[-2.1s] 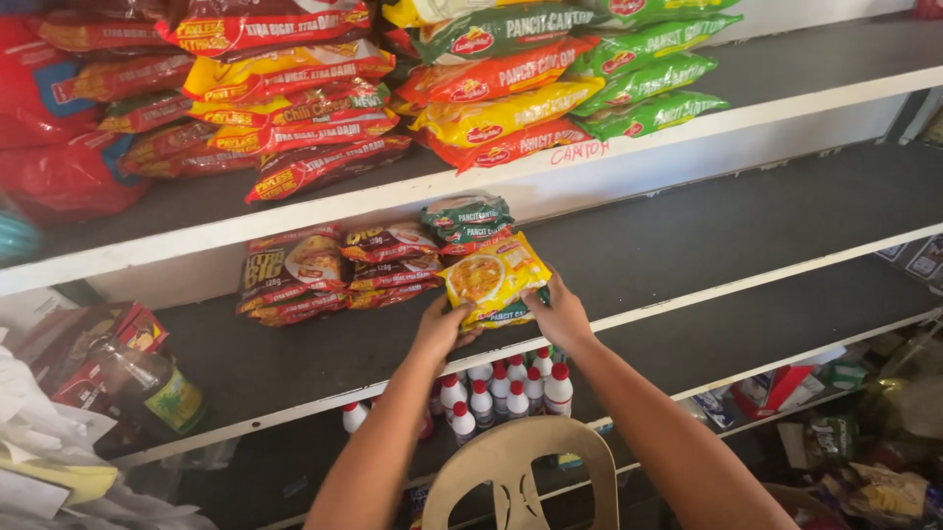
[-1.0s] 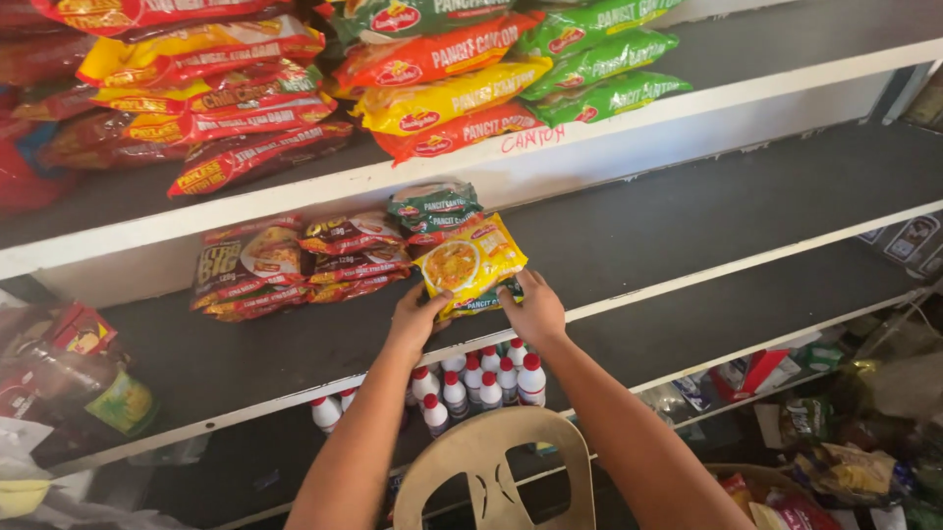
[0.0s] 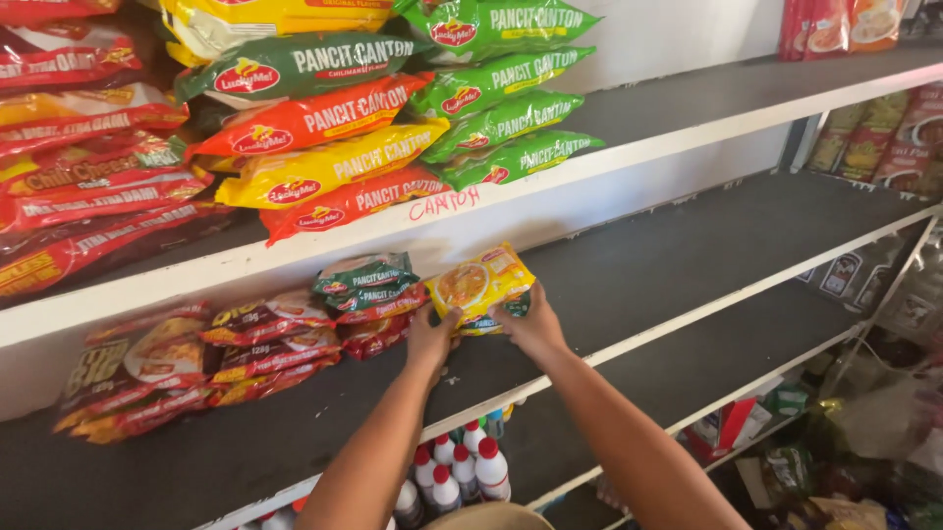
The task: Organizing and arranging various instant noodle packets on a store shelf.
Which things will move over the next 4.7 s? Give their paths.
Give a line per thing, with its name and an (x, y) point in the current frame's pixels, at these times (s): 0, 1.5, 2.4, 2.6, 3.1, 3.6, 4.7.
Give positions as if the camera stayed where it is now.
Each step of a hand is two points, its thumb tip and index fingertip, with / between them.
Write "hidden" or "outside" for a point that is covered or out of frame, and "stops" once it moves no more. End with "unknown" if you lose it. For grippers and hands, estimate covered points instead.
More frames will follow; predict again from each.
stack of yellow and green Pancit Canton packets: (480, 289) (461, 300) (307, 266) stops
left hand: (460, 307)/(448, 302) (466, 343)/(461, 333) (113, 385)/(116, 350) outside outside outside outside
right hand: (490, 309)/(517, 283) (466, 331)/(472, 326) (99, 359)/(104, 333) outside outside outside outside

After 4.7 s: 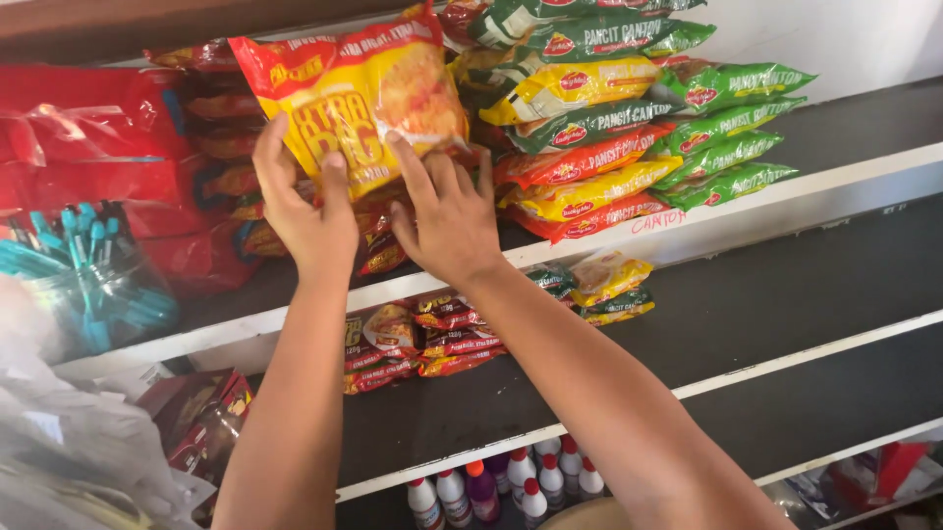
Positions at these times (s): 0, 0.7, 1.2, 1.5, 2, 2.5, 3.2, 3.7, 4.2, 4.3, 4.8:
yellow Xtra Big noodle packet: (358, 103) (345, 217) (446, 368) (456, 383) (462, 393) (463, 388) (459, 423) stops
dark red Xtra Big noodle packet: (390, 126) (390, 126) (390, 126) (390, 126) (390, 126) (390, 126) (390, 126) (390, 126) (388, 121) (388, 114) (366, 114)
left hand: (331, 157)/(281, 118) (314, 287)/(261, 251) (411, 415)/(399, 394) (420, 407)/(421, 396) (446, 407)/(432, 389) (452, 410)/(441, 395) (411, 227)/(412, 195) (372, 130)/(324, 66) (359, 134)/(325, 112) (352, 138)/(321, 126) (283, 150)/(266, 145)
right hand: (398, 206)/(397, 135) (423, 308)/(422, 255) (512, 392)/(534, 337) (506, 408)/(513, 353) (516, 412)/(507, 389) (520, 403)/(509, 386) (451, 248)/(444, 217) (393, 149)/(371, 82) (388, 167)/(379, 103) (383, 165)/(376, 98) (383, 149)/(392, 85)

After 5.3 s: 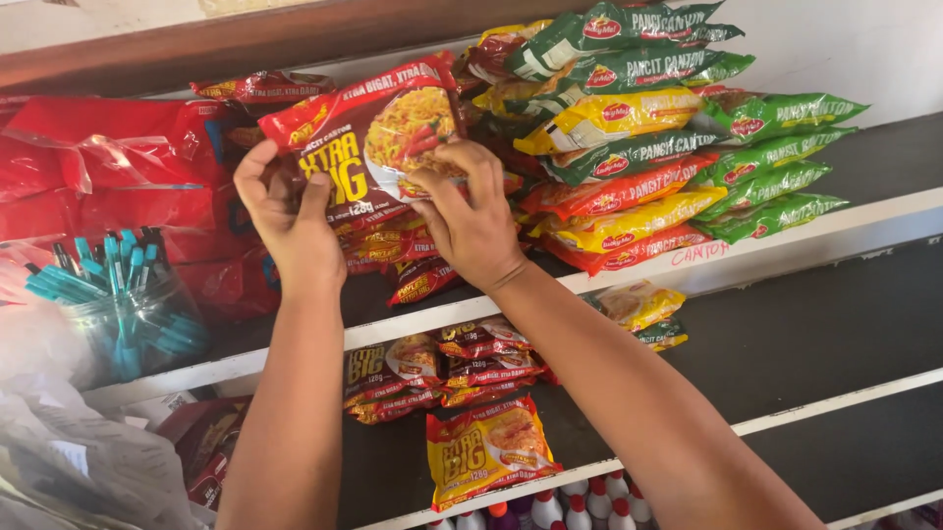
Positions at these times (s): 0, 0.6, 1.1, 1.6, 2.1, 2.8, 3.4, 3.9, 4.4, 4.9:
dark red Xtra Big noodle packet: (371, 144) (372, 164) (355, 270) (440, 416) (472, 424) (474, 425) (472, 423) (495, 455) stops
left hand: (326, 178)/(274, 148) (313, 199)/(310, 198) (286, 301)/(284, 297) (389, 455)/(379, 427) (425, 441)/(429, 424) (466, 447)/(450, 426) (461, 450)/(441, 420) (472, 357)/(483, 333) (426, 210)/(437, 169) (392, 182)/(357, 153)
right hand: (418, 202)/(414, 175) (456, 190)/(453, 154) (460, 272)/(448, 248) (510, 417)/(502, 396) (525, 409)/(516, 395) (512, 441)/(511, 403) (508, 441)/(510, 402) (490, 356)/(485, 339) (451, 207)/(443, 190) (425, 216)/(422, 167)

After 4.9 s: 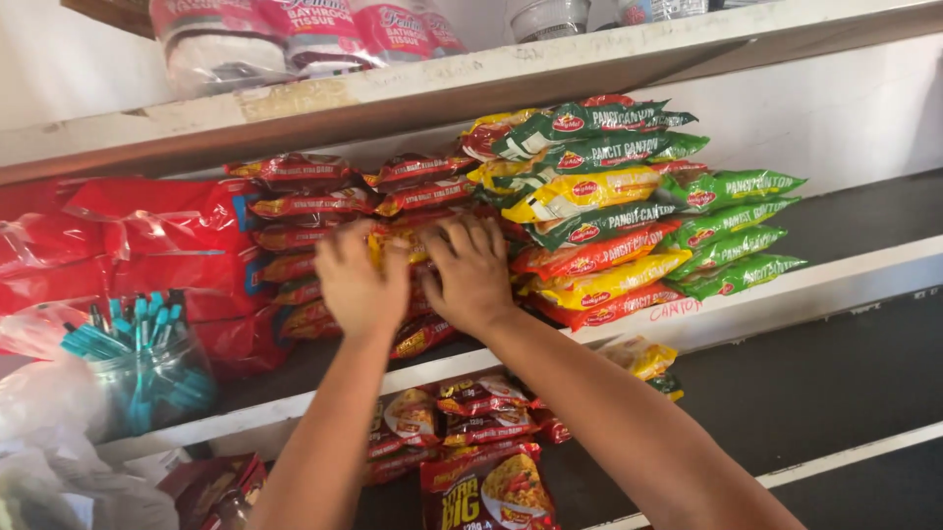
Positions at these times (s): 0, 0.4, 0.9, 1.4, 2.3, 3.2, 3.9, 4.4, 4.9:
dark red Xtra Big noodle packet: (486, 493) (486, 493) (486, 493) (486, 493) (486, 493) (486, 493) (492, 522) (494, 529) (502, 516)
yellow Xtra Big noodle packet: (410, 238) (424, 232) (404, 209) (392, 212) (439, 383) (473, 466) (477, 469) (476, 474) (482, 457)
left hand: (397, 245)/(368, 223) (399, 245)/(363, 217) (387, 250)/(318, 200) (358, 246)/(294, 230) (388, 431)/(364, 394) (432, 464)/(425, 441) (431, 490)/(410, 479) (431, 500)/(426, 478) (433, 486)/(435, 461)
right hand: (424, 273)/(421, 234) (422, 267)/(431, 222) (441, 261)/(428, 237) (420, 267)/(440, 211) (464, 441)/(490, 375) (496, 469)/(506, 434) (525, 446)/(531, 424) (525, 456)/(514, 447) (537, 448)/(529, 443)

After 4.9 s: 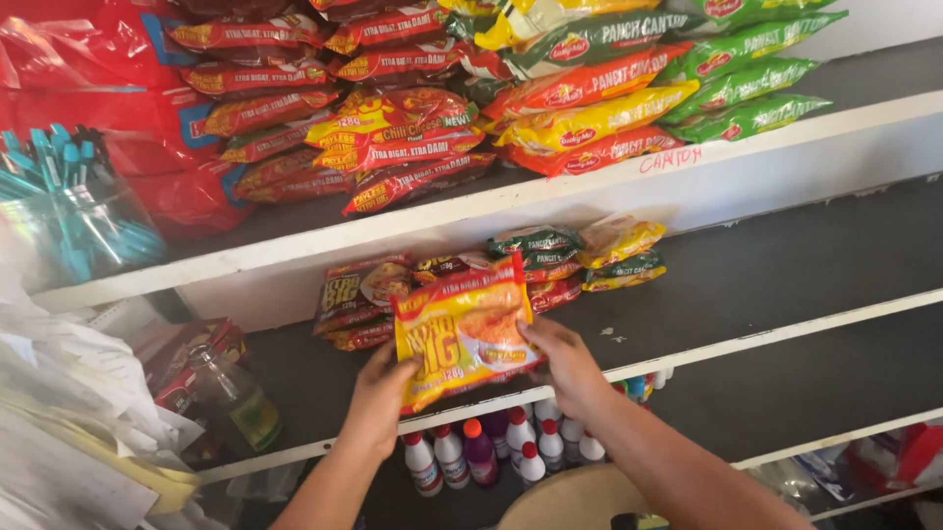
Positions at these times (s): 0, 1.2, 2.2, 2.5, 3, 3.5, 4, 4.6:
dark red Xtra Big noodle packet: (474, 383) (460, 268) (468, 255) hidden hidden hidden hidden hidden
yellow Xtra Big noodle packet: (464, 333) (453, 231) (450, 228) (445, 231) (436, 233) (387, 218) stops
left hand: (415, 360)/(418, 338) (406, 237)/(388, 222) (459, 266)/(440, 218) (448, 265)/(444, 224) (449, 274)/(443, 235) (438, 329)/(445, 281) (338, 128)/(311, 65) (373, 178)/(314, 95)
right hand: (524, 327)/(518, 323) (496, 215)/(518, 196) (478, 252)/(480, 214) (472, 262)/(460, 229) (465, 277)/(453, 241) (454, 337)/(448, 318) (398, 158)/(371, 107) (404, 149)/(397, 87)

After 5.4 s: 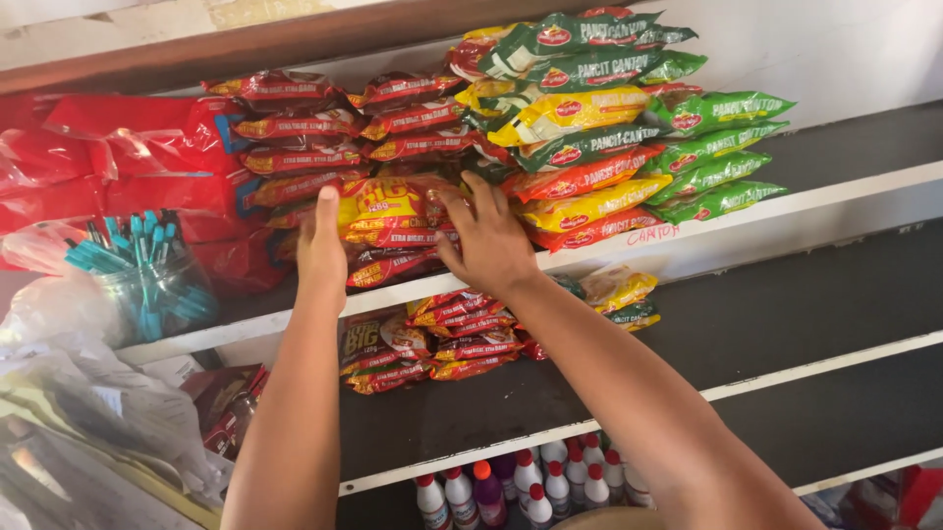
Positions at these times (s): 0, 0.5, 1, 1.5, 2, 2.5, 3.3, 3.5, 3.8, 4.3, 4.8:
yellow chili cheese Xtra Big packet: (395, 205) (397, 199) (400, 195) (382, 203) (453, 337) (475, 387) (463, 388) (462, 390) (463, 394) (448, 409) (448, 409)
left hand: (330, 193)/(333, 197) (369, 231)/(369, 214) (364, 220)/(351, 214) (359, 239)/(344, 242) (398, 380)/(388, 374) (431, 413)/(419, 403) (421, 414)/(424, 407) (424, 417)/(427, 415) (423, 414)/(421, 412) (408, 332)/(408, 321) (355, 199)/(311, 197)
right hand: (442, 238)/(444, 190) (447, 245)/(443, 205) (457, 223)/(454, 215) (460, 261)/(466, 254) (505, 385)/(529, 323) (515, 388)/(511, 368) (496, 383)/(491, 373) (496, 383)/(491, 373) (500, 385)/(498, 376) (454, 338)/(452, 332) (403, 224)/(405, 182)

